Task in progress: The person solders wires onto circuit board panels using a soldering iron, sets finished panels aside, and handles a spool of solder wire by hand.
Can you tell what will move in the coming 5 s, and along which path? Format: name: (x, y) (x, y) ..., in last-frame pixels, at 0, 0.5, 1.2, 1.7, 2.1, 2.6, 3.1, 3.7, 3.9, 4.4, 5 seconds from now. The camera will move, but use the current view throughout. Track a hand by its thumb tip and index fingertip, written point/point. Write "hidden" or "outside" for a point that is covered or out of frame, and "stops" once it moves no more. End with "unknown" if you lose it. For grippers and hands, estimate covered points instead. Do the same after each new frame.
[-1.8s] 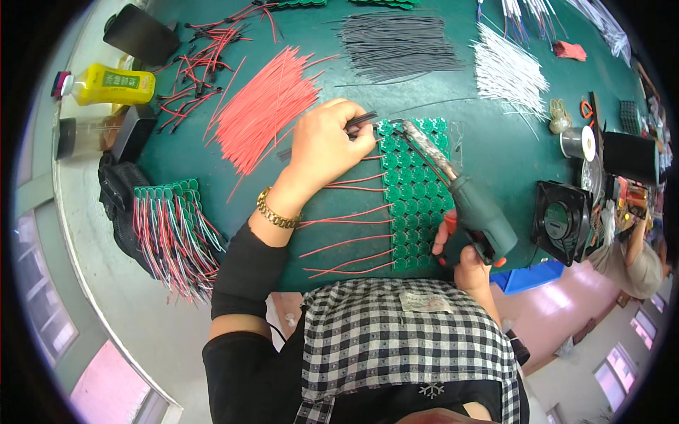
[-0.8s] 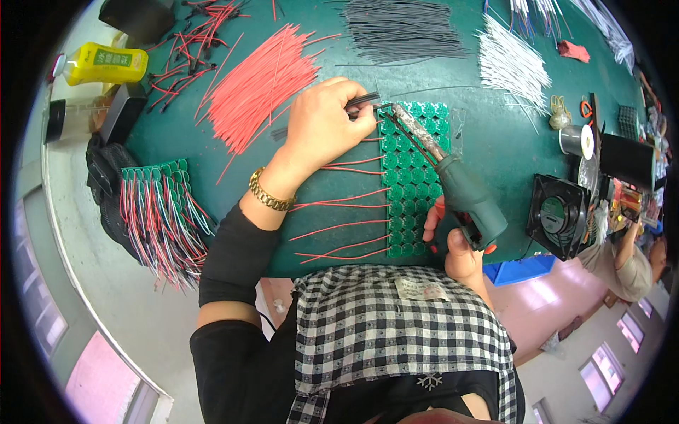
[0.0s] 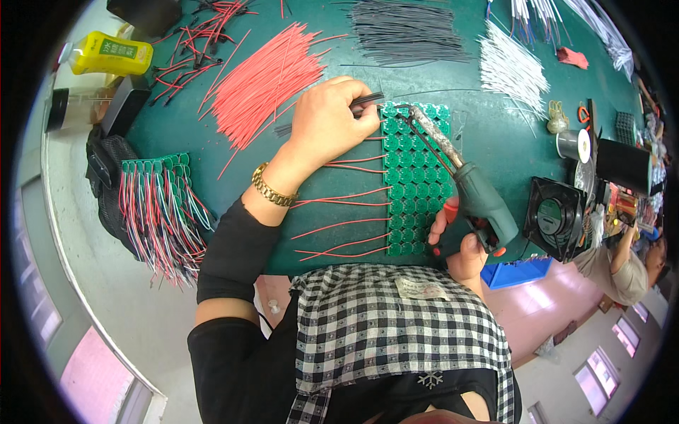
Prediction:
green soldering gun: (473, 187) (471, 191) (463, 180) (460, 178) (486, 182) (487, 184) (487, 190) (486, 193) (486, 193) (467, 200) (460, 197)
right hand: (467, 241)/(447, 198) (467, 246)/(446, 202) (458, 231)/(440, 193) (454, 234)/(438, 193) (486, 235)/(459, 192) (489, 237)/(460, 194) (489, 239)/(461, 198) (485, 243)/(460, 199) (485, 244)/(460, 200) (460, 253)/(442, 210) (455, 250)/(437, 221)

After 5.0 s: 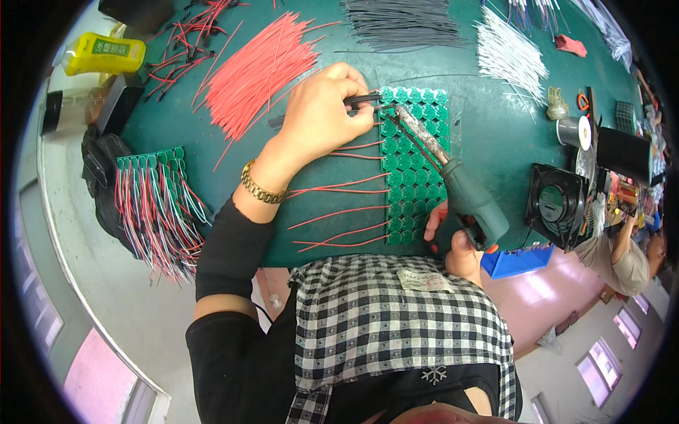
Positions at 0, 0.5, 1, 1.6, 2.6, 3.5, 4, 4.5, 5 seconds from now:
green soldering gun: (460, 183) (454, 184) (466, 187) (467, 187) (466, 191) (484, 189) (465, 193) (479, 196) (496, 221)
small bunch of black wires: (352, 101) (353, 99) (354, 98) (358, 96) (356, 99) (356, 99) (353, 100) (352, 99) (349, 87)
right hand: (456, 238)/(437, 208) (445, 235)/(433, 212) (455, 242)/(442, 199) (452, 242)/(444, 201) (448, 241)/(445, 200) (465, 235)/(458, 198) (448, 240)/(445, 202) (462, 242)/(453, 201) (473, 258)/(474, 220)

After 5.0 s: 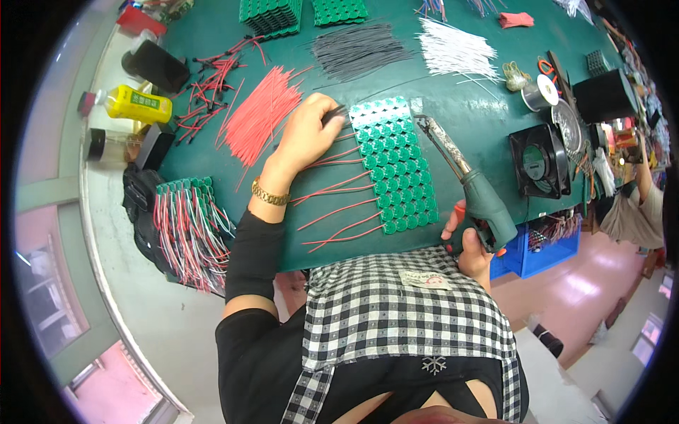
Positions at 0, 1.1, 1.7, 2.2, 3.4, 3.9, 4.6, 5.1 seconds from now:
green soldering gun: (478, 194) (496, 231) (588, 262) (607, 208) (615, 242) (609, 298) (600, 310) (598, 310)
small bunch of black wires: (329, 116) (319, 95) (517, 34) (579, 74) (539, 81) (647, 169) (658, 181) (657, 172)
left hand: (340, 119)/(334, 115) (320, 99)/(322, 92) (522, 50)/(526, 47) (578, 86)/(577, 74) (544, 90)/(540, 78) (658, 205)/(648, 198) (665, 227)/(657, 217) (663, 225)/(656, 219)
right hand: (465, 233)/(460, 201) (485, 260)/(482, 236) (577, 280)/(580, 252) (598, 220)/(594, 207) (612, 268)/(612, 239) (598, 335)/(608, 282) (586, 346)/(602, 288) (581, 346)/(599, 291)

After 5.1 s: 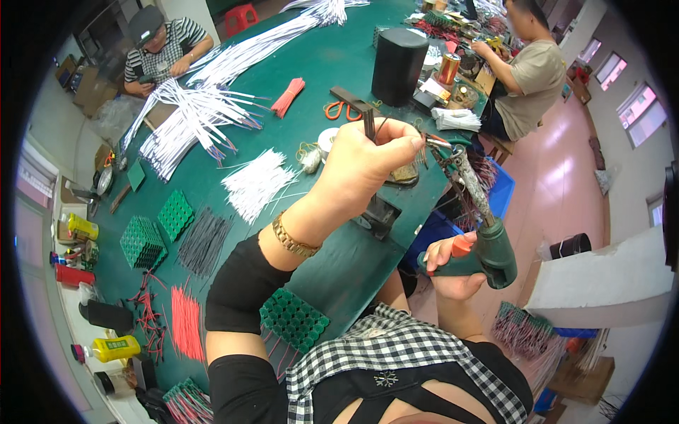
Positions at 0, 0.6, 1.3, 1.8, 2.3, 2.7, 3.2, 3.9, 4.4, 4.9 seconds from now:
green soldering gun: (491, 235) (495, 224) (441, 144) (445, 142) (432, 157) stops
small bunch of black wires: (369, 129) (316, 164) (283, 187) (185, 261) (152, 294) (208, 221) hidden hidden hidden hidden
spool of solder wire: (329, 142) (329, 142) (329, 142) (329, 142) (329, 142) (329, 142) (329, 142) (329, 142) (333, 144) (219, 312)
left hand: (424, 142)/(421, 144) (367, 119)/(360, 122) (295, 189)/(280, 196) (187, 246)/(190, 248) (158, 291)/(153, 283) (212, 226)/(212, 218) (240, 241)/(237, 233) (242, 240)/(243, 234) (256, 251)/(259, 239) (192, 285)/(238, 245)
right hand: (490, 282)/(464, 231) (495, 256)/(475, 223) (445, 137)/(429, 145) (449, 141)/(457, 148) (446, 204)/(441, 191) (435, 211)/(427, 206) (348, 136)/(349, 120) (324, 123)/(328, 109) (332, 142)/(330, 124) (252, 322)/(193, 305)

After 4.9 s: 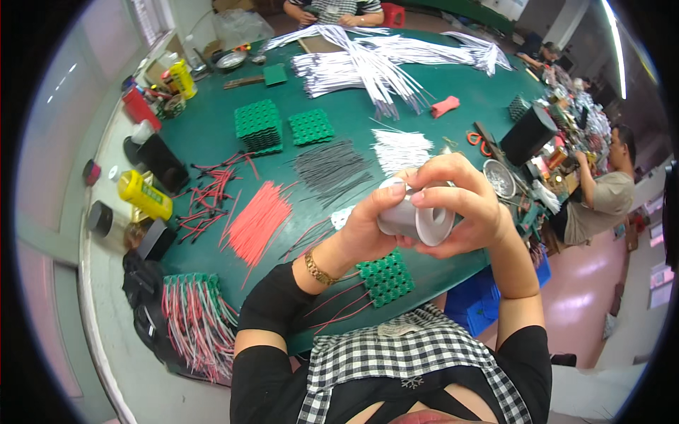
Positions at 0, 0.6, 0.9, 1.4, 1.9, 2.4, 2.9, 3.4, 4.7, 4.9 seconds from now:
spool of solder wire: (416, 215) (369, 184) (367, 145) (371, 149) (368, 144) (369, 147) (361, 150) stops
left hand: (393, 182)/(432, 181) (395, 236)/(358, 156) (358, 159)/(341, 119) (387, 191)/(358, 143) (359, 166)/(345, 124) (358, 176)/(344, 130) (346, 154)/(336, 131) (347, 149)/(329, 128) (380, 176)/(334, 128) (382, 174)/(334, 126)
right hand: (419, 240)/(416, 194) (391, 203)/(365, 138) (387, 175)/(377, 110) (390, 163)/(363, 119) (380, 167)/(371, 116) (381, 172)/(366, 119) (369, 183)/(361, 130) (361, 174)/(353, 130) (362, 167)/(355, 125) (361, 156)/(353, 124)

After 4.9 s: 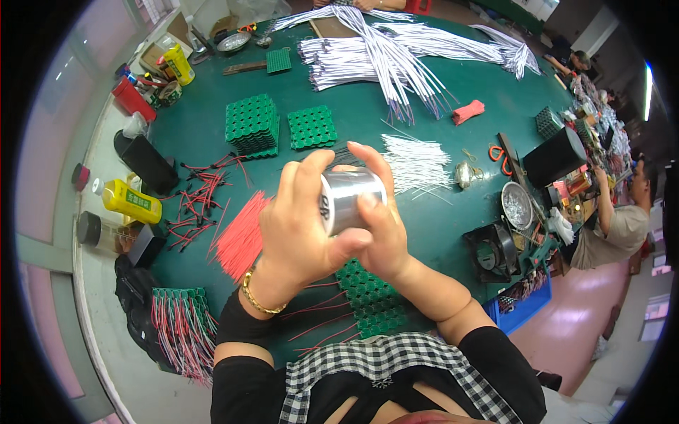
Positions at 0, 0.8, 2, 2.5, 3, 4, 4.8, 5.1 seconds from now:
spool of solder wire: (352, 200) (304, 201) (302, 190) (314, 197) (312, 186) (320, 188) (369, 203) (401, 250)
clear plastic wrapper: hidden (334, 197) (328, 192) (373, 147) (337, 181) (382, 164) hidden hidden
left hand: (380, 244)/(328, 154) (317, 198)/(306, 152) (314, 173)/(300, 144) (301, 176)/(309, 141) (325, 172)/(305, 142) (271, 154)/(332, 139) (344, 187)/(382, 199) (373, 214)/(404, 239)
right hand: (358, 204)/(356, 148) (345, 210)/(341, 192) (337, 197)/(336, 187) (382, 151)/(378, 147) (347, 195)/(345, 179) (385, 156)/(377, 158) (476, 369)/(480, 370) (456, 365)/(464, 352)

